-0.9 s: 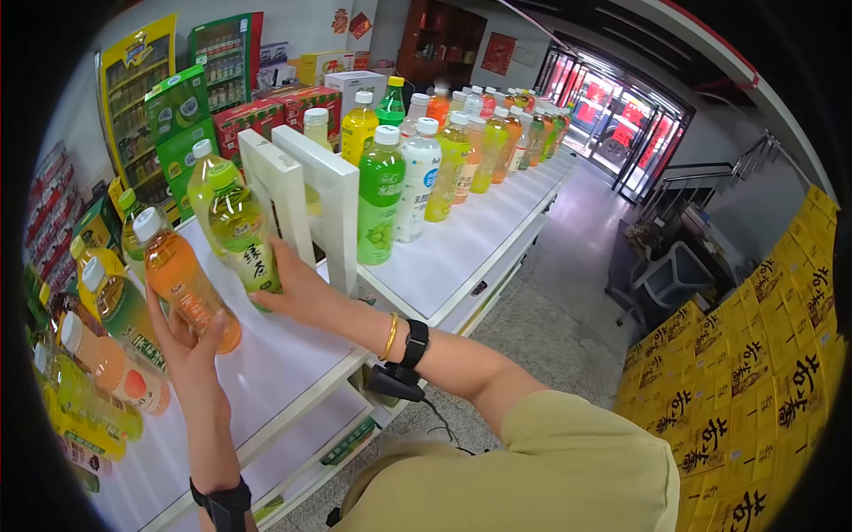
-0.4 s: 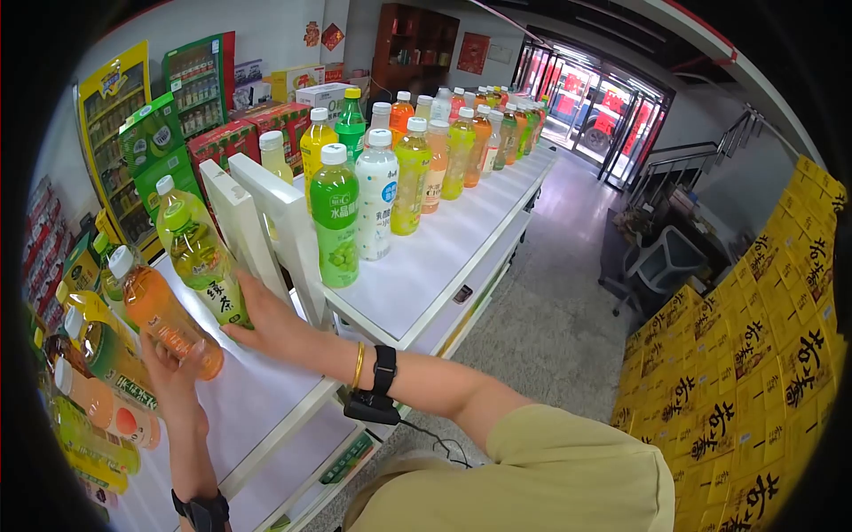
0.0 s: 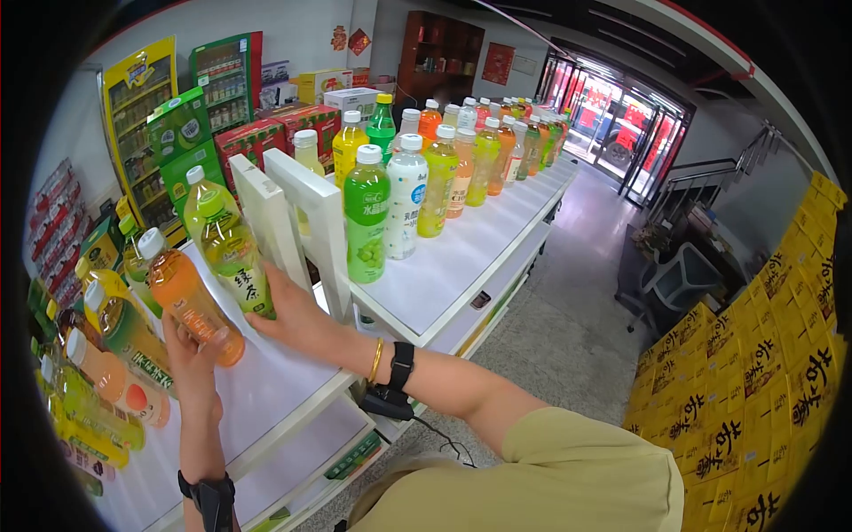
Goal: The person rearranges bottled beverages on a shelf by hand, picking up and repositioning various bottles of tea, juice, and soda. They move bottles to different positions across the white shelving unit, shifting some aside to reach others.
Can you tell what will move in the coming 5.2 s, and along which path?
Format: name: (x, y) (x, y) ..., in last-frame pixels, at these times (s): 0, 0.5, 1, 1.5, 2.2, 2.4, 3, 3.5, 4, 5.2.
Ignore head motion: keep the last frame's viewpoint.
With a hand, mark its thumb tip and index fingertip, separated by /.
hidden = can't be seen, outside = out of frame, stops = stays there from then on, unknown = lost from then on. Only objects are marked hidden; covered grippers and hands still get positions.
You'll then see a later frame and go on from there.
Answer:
left hand: (220, 332)/(178, 295) (188, 415)/(140, 381) (165, 393)/(118, 360) (183, 381)/(137, 344) (184, 381)/(137, 345) (155, 418)/(112, 398) (153, 396)/(99, 374) (114, 423)/(79, 427) (125, 418)/(90, 418) unknown
right hand: (252, 319)/(264, 260) (275, 341)/(280, 273) (209, 358)/(224, 290) (215, 354)/(221, 310) (219, 366)/(223, 308) (245, 393)/(237, 362) (233, 431)/(216, 418) (235, 439)/(217, 424) stops

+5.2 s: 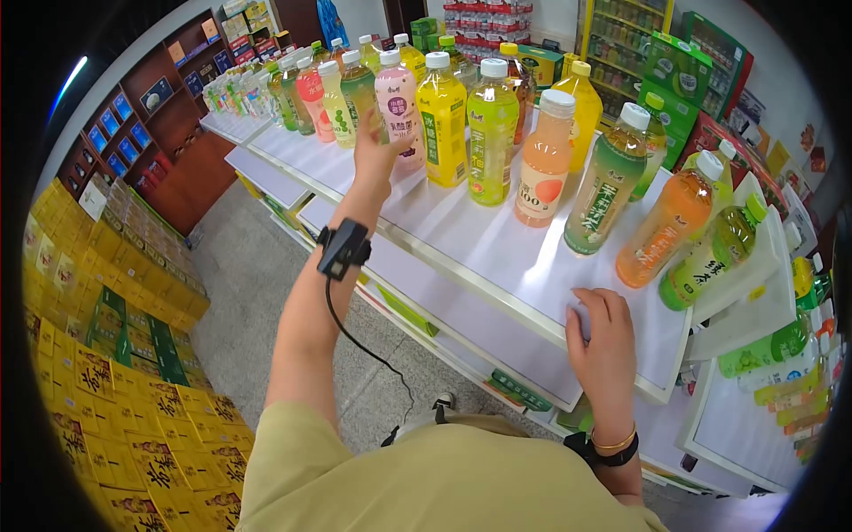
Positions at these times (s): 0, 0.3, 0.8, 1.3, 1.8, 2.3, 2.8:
left hand: (413, 139)/(373, 113) (420, 148)/(400, 116) (379, 139)/(347, 117) (386, 138)/(360, 116) (335, 209)/(336, 178) (303, 186)/(308, 160) (298, 186)/(302, 168)
right hand: (575, 317)/(581, 294) (575, 317)/(581, 294) (572, 317)/(577, 295) (579, 305)/(586, 285) (361, 250)/(359, 228) (308, 187)/(310, 168) (331, 161)/(350, 127)

